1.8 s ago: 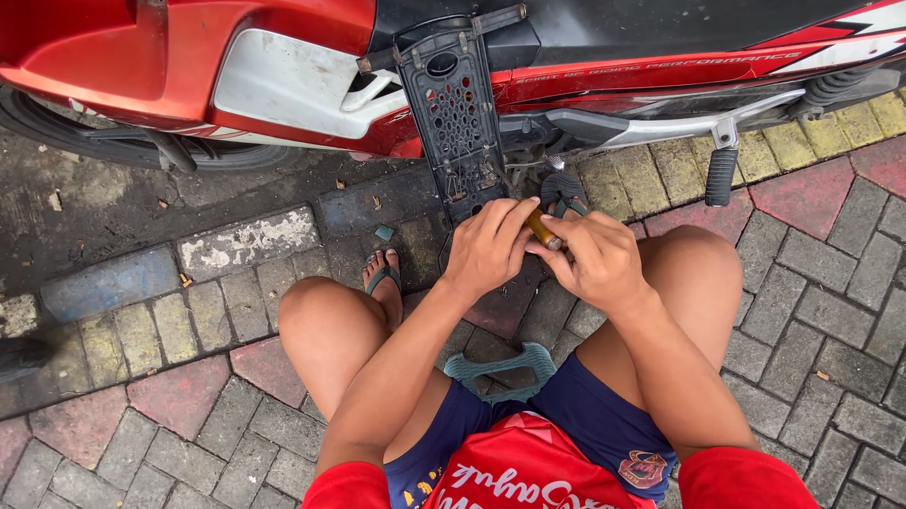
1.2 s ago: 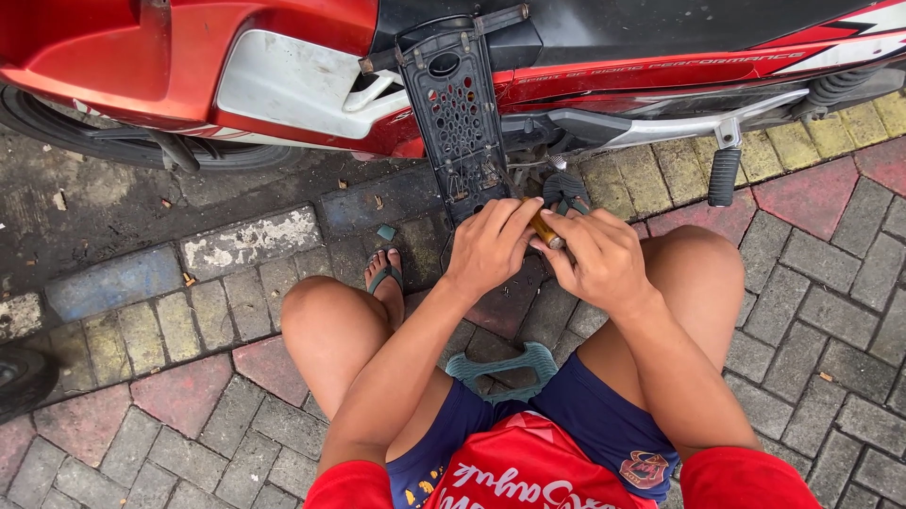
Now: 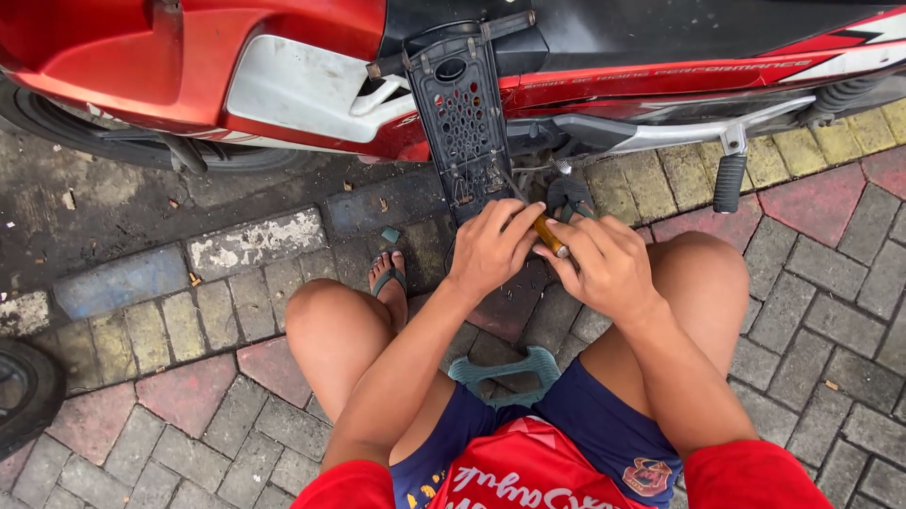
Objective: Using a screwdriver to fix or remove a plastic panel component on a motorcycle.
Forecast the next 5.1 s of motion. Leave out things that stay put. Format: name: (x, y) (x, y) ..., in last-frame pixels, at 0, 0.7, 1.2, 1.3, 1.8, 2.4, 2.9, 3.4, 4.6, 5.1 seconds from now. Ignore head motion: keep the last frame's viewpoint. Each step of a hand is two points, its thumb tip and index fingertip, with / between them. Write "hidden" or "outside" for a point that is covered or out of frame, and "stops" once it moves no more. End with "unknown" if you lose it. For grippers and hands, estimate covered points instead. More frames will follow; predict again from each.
amber-handled screwdriver: (539, 225) (540, 229) (543, 220) (549, 217) (559, 209) (552, 214) (548, 214) (554, 211) (576, 200) (563, 205)
left hand: (536, 222)/(541, 204) (533, 226)/(539, 210) (534, 218)/(540, 199) (538, 221)/(543, 199) (539, 227)/(543, 208) (534, 225)/(536, 212) (518, 218)/(521, 202) (503, 244)/(499, 221) (487, 240)/(478, 216) (486, 236)/(477, 212)
right hand: (541, 245)/(546, 221) (530, 242)/(557, 229) (539, 237)/(558, 221) (542, 234)/(570, 219) (556, 222)/(580, 211) (552, 223)/(564, 206) (552, 236)/(549, 214) (550, 226)/(565, 205) (580, 213)/(587, 200) (569, 215)/(572, 205)

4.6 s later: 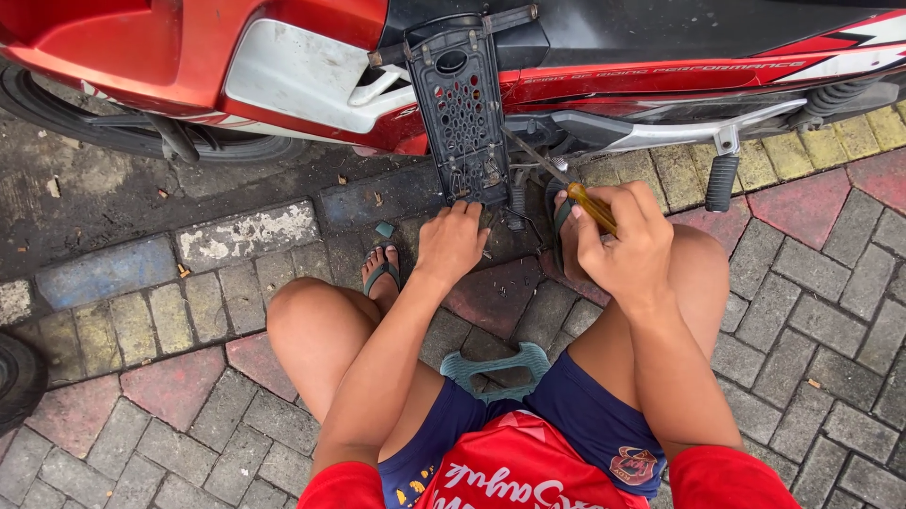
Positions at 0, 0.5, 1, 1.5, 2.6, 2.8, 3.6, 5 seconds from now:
amber-handled screwdriver: (576, 192) (563, 197) (560, 197) (564, 192) (575, 152) (571, 155) (568, 155) (556, 159)
left hand: (485, 234)/(477, 210) (485, 230)/(476, 205) (481, 248)/(470, 219) (484, 240)/(473, 209) (471, 211)/(461, 191) (474, 224)/(462, 198) (454, 267)/(438, 236) (476, 264)/(464, 230)
right hand: (581, 205)/(588, 193) (569, 207)/(573, 197) (567, 207)/(569, 197) (570, 204)/(573, 194) (585, 147)/(597, 137) (576, 149)/(591, 135) (575, 148)/(583, 139) (558, 161)/(568, 147)

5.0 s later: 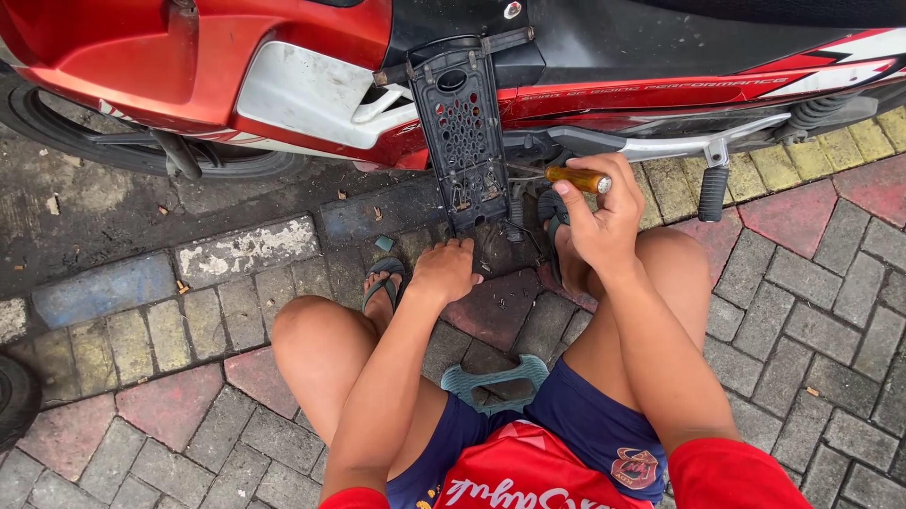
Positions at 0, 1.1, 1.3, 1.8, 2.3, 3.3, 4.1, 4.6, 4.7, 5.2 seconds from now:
amber-handled screwdriver: (559, 175) (561, 179) (553, 175) (552, 183) (550, 201) (545, 198) (548, 203) (543, 202) (546, 201) (541, 208)
left hand: (479, 278)/(467, 244) (483, 278)/(471, 246) (482, 278)/(469, 246) (479, 280)/(471, 246) (533, 210)/(537, 180) (544, 212)/(541, 180) (556, 221)/(554, 182) (546, 207)/(548, 179) (548, 210)/(547, 181) (541, 208)/(542, 182)
right hand: (561, 177)/(571, 163) (552, 172)/(561, 166) (554, 187)/(557, 168) (547, 182)/(574, 189) (534, 194)/(565, 211) (542, 213)/(570, 200) (548, 230)/(572, 213) (551, 227)/(556, 203) (551, 226)/(566, 204) (544, 222)/(543, 200)

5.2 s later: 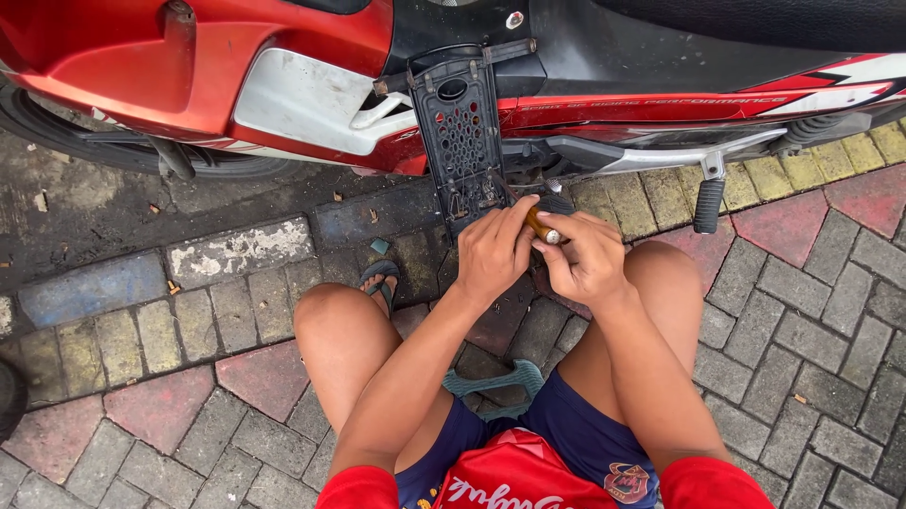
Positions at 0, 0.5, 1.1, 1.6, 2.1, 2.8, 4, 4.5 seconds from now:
right hand: (538, 235)/(537, 212) (534, 245)/(540, 215) (528, 243)/(536, 216) (536, 234)/(564, 217) (539, 233)/(547, 209) (533, 222)/(560, 220) (533, 250)/(536, 219) (537, 234)/(557, 220)

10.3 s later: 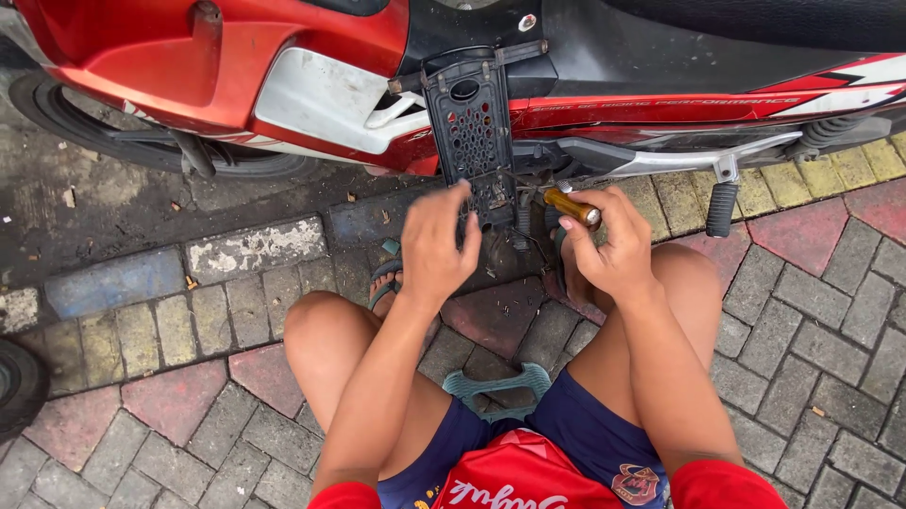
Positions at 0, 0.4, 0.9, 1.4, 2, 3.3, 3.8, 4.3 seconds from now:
left hand: (471, 215)/(469, 186) (489, 297)/(484, 257) (504, 275)/(520, 255) (476, 217)/(480, 207) (441, 206)/(427, 196) (459, 207)/(431, 182) (471, 205)/(442, 186) (476, 201)/(443, 182)
right hand: (563, 215)/(572, 197) (555, 228)/(561, 210) (568, 219)/(574, 202) (555, 219)/(566, 201) (560, 215)/(569, 197) (556, 214)/(573, 196) (562, 207)/(582, 181) (537, 210)/(555, 193)

